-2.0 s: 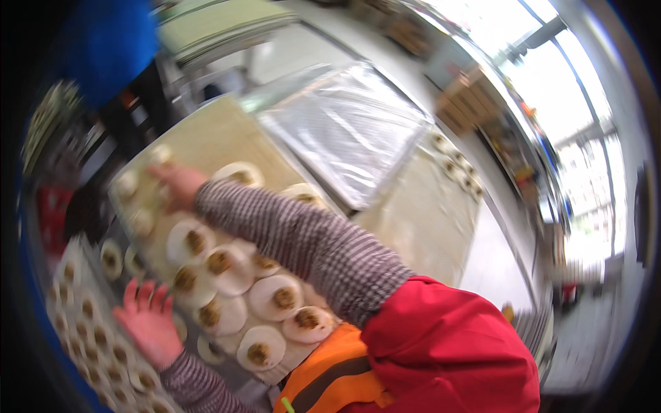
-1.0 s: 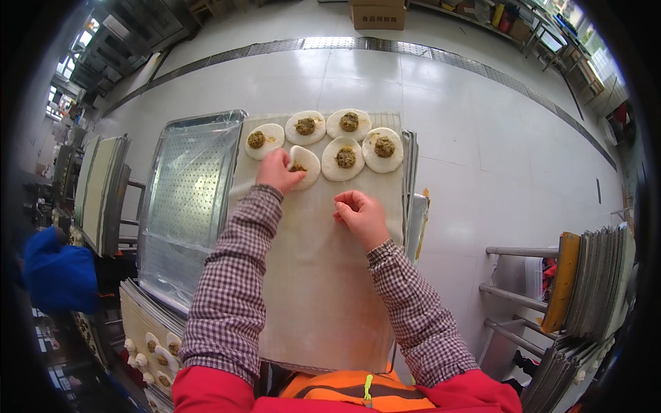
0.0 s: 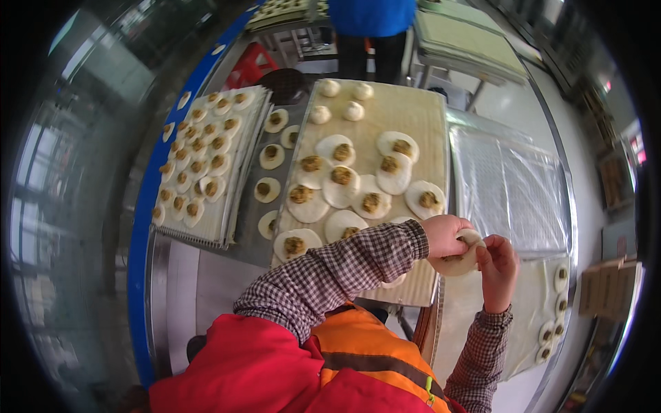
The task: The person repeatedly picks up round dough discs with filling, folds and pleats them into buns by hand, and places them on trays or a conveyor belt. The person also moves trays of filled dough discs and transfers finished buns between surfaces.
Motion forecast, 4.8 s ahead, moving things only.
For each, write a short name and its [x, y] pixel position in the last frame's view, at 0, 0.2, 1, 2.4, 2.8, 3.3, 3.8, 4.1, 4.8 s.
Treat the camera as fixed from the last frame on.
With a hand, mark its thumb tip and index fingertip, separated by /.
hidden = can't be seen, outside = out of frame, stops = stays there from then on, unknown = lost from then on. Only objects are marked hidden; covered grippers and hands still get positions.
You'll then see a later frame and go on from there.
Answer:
filled dough disc pleated into a bun: [458, 254] [420, 237] [380, 203] [397, 216] [393, 210] [392, 199] [391, 214] [391, 214] [374, 217]
left hand: [470, 254]/[475, 243] [435, 232]/[440, 219] [388, 203]/[398, 196] [394, 220]/[403, 214] [395, 204]/[406, 202] [387, 172]/[403, 192] [392, 180]/[399, 203] [393, 179]/[400, 202] [376, 187]/[384, 195]
right hand: [481, 251]/[484, 246] [448, 227]/[452, 224] [400, 209]/[404, 206] [409, 217]/[413, 209] [406, 212]/[410, 204] [404, 205]/[410, 198] [402, 216]/[403, 207] [403, 211]/[405, 200] [383, 219]/[387, 207]

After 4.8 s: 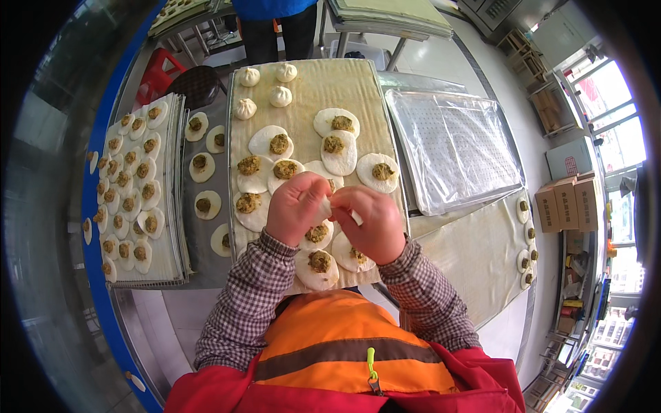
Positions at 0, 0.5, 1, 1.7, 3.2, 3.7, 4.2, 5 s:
filled dough disc pleated into a bun: [322, 209] [334, 206] [353, 234] [346, 211] [321, 70] stops
dough disc with filling: [523, 209] [523, 209] [523, 209] [523, 209] [523, 209] [509, 203] [523, 219] [496, 218]
left hand: [320, 183]/[328, 186] [355, 166]/[373, 177] [380, 188]/[392, 223] [348, 152]/[371, 194] [421, 127]/[426, 142] [507, 201]/[506, 190] [519, 220]/[523, 210] [491, 217]/[498, 212]
right hand: [335, 212]/[336, 199] [379, 218]/[384, 202] [414, 210]/[419, 199] [390, 186]/[388, 182] [463, 154]/[466, 146] [499, 253]/[500, 251] [498, 254]/[497, 251] [496, 247]/[495, 243]

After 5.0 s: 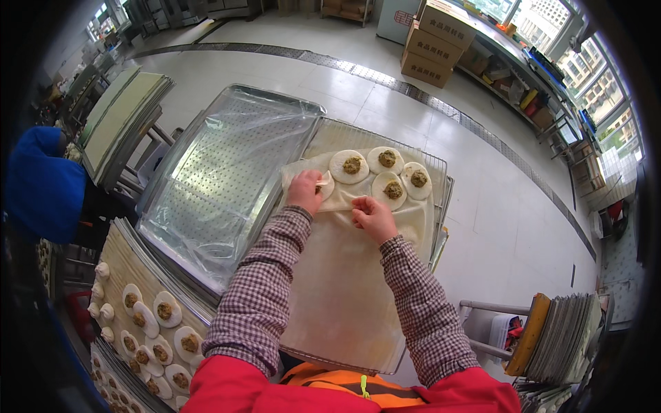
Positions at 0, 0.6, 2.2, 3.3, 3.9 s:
dough disc with filling: [320, 186] [240, 278] [165, 373] [155, 372] [155, 373]
cream cloth tray liner: [349, 258] [332, 258] stops
left hand: [317, 189]/[317, 178] [230, 259]/[244, 249] [166, 361]/[167, 347] [157, 363]/[159, 349] [161, 368]/[159, 351]
right hand: [352, 209]/[352, 204] [251, 253]/[256, 252] [171, 359]/[167, 352] [164, 365]/[160, 357] [162, 366]/[159, 358]

